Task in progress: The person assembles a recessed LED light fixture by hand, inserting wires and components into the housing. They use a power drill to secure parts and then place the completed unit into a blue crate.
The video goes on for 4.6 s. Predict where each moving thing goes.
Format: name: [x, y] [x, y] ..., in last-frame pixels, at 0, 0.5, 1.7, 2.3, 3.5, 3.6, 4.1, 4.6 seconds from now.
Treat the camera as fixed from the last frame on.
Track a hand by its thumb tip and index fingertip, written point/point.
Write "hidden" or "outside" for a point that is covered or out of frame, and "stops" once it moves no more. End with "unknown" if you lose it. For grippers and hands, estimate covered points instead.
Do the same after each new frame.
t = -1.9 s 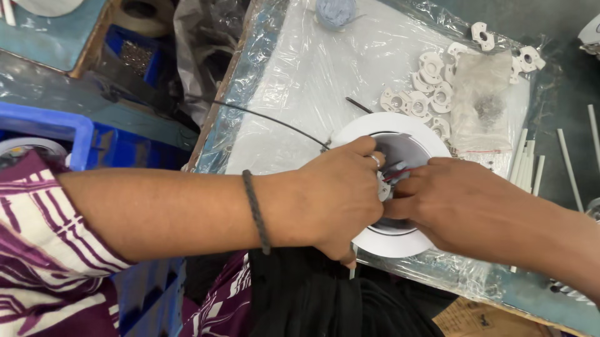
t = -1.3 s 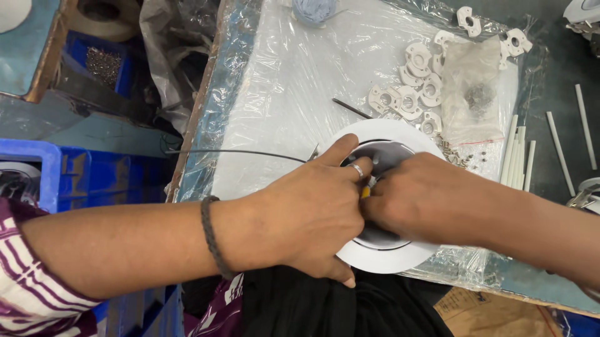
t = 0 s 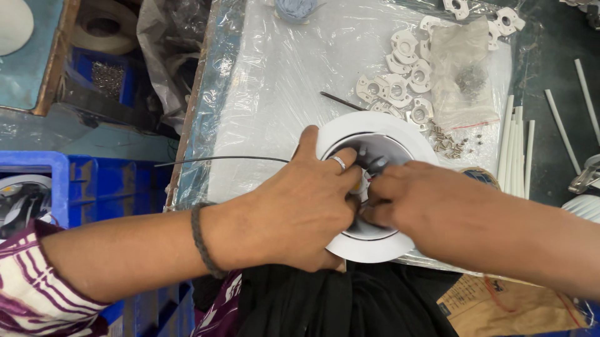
white round light housing: [371, 186] [364, 186] [383, 196] [394, 197] [401, 197] [400, 197] [378, 193] [381, 194]
LED module with red and black wires: [361, 185] [355, 187] [372, 190] [380, 191] [386, 193] [387, 190] [377, 188] [380, 188]
left hand: [334, 269]/[329, 212] [335, 274]/[338, 201] [380, 278]/[353, 208] [393, 273]/[368, 203] [399, 272]/[373, 203] [397, 266]/[372, 205] [393, 261]/[370, 203] [398, 263]/[374, 203]
right hand: [406, 218]/[373, 215] [434, 208]/[399, 190] [438, 211]/[417, 210] [443, 213]/[428, 215] [447, 212]/[433, 212] [479, 215]/[467, 202] [524, 136]/[527, 133] [518, 135]/[520, 135]

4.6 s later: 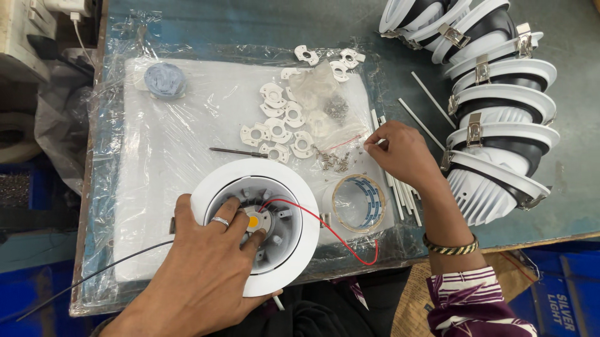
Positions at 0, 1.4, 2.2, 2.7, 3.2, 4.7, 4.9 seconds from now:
white round light housing: [255, 227] [259, 228] [282, 201] [245, 141] [271, 215] [249, 232] [250, 231]
LED module with red and black wires: [253, 222] [269, 227] hidden hidden hidden [262, 230] [261, 230]
left hand: [278, 283]/[255, 236] [270, 310]/[235, 264] [283, 272]/[267, 239] [265, 208]/[252, 192] [278, 300]/[255, 263] [268, 315]/[223, 274] [268, 315]/[224, 275]
right hand: [368, 147]/[372, 146] [265, 240]/[264, 227] unknown

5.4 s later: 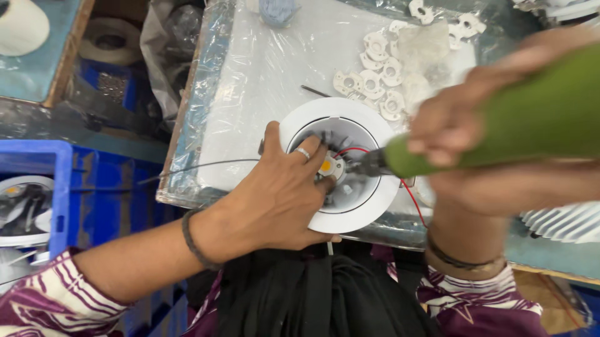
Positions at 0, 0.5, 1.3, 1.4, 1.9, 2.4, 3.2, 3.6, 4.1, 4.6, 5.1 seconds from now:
white round light housing: [336, 166] [335, 170] [372, 141] [372, 141] [372, 141] [372, 141] [320, 176] [338, 175] [336, 167] [330, 167] [331, 164]
green electric screwdriver: [511, 122] [508, 174] outside outside outside outside outside [581, 173] [499, 137] [493, 126] [464, 118]
left hand: [339, 242]/[320, 179] [327, 231]/[322, 177] [438, 110]/[439, 110] [430, 109]/[431, 110] [430, 118]/[426, 116] [429, 122]/[429, 133] [319, 160]/[320, 148] [345, 174]/[330, 166] [320, 186]/[310, 178] [322, 189]/[311, 179] [312, 178]/[306, 169]
right hand: outside/[510, 86] [580, 188]/[578, 181] outside outside outside outside/[596, 90] outside/[480, 103] outside/[595, 129] outside/[541, 115] outside/[513, 137] outside/[501, 54]

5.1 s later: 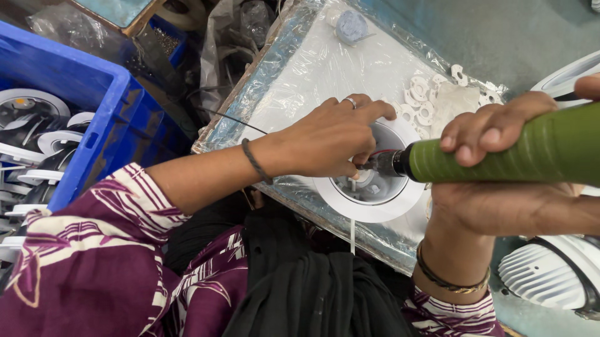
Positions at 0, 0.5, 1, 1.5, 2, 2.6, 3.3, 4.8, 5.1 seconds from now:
white round light housing: [369, 168] [372, 166] [370, 163] [355, 164] [373, 178] [379, 175] [378, 180] [376, 199] [367, 178]
LED module with red and black wires: [360, 172] [360, 172] [360, 172] [360, 172] [360, 172] [360, 172] [360, 172] [347, 188] [342, 176]
green electric screwdriver: [506, 153] [495, 142] [502, 135] [491, 117] [502, 93] [541, 96] [536, 159] hidden hidden
left hand: [350, 174]/[349, 164] [345, 164]/[350, 158] [342, 159]/[346, 151] [351, 128]/[381, 108] [388, 150]/[390, 133] [388, 152]/[388, 130] [397, 144]/[401, 122] [361, 178]/[397, 149] [358, 149]/[383, 123]
right hand: outside/[548, 112] [576, 204]/[500, 107] [565, 189]/[477, 106] [544, 169]/[452, 94] [570, 134]/[437, 82] [566, 144]/[429, 90] outside/[556, 102] [387, 216]/[380, 189] [425, 233]/[408, 200]

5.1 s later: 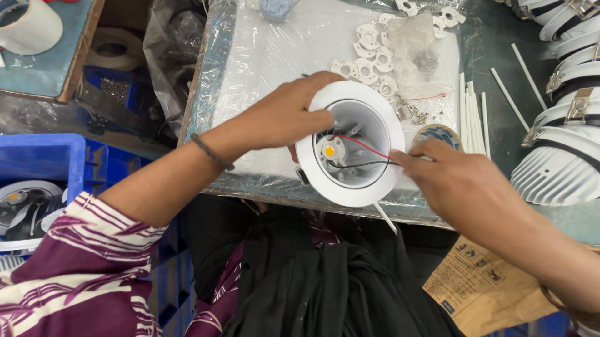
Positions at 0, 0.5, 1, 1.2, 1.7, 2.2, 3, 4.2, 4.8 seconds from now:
white round light housing: [350, 144] [351, 145] [330, 135] [341, 139] [348, 140] [350, 147] [349, 147] [350, 140] [353, 142]
left hand: [328, 120]/[345, 84] [327, 119]/[346, 85] [306, 110]/[331, 84] [318, 110]/[342, 83] [323, 114]/[342, 77] [346, 108]/[358, 82] [339, 116]/[355, 81] [340, 104]/[352, 77] [342, 104]/[356, 81]
right hand: [425, 177]/[398, 151] [444, 200]/[443, 187] [438, 201]/[424, 195] [440, 213]/[432, 200] [439, 190]/[434, 179] [350, 145]/[343, 141] [345, 150]/[341, 145] [352, 159]/[342, 153] [355, 155]/[344, 140]

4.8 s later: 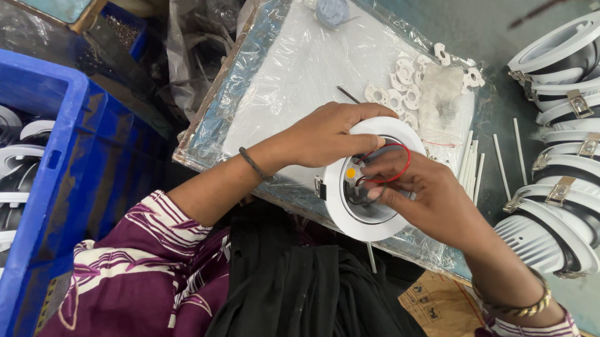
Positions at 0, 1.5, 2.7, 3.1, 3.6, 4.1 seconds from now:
left hand: [378, 143]/[393, 123] [378, 132]/[392, 114] [376, 132]/[390, 116] [369, 132]/[380, 114] [365, 135]/[372, 115] [366, 135]/[369, 115]
right hand: [374, 192]/[367, 174] [376, 197]/[370, 170] [363, 186]/[362, 187] [403, 223]/[394, 208] [417, 269]/[416, 260] [360, 175]/[354, 167]

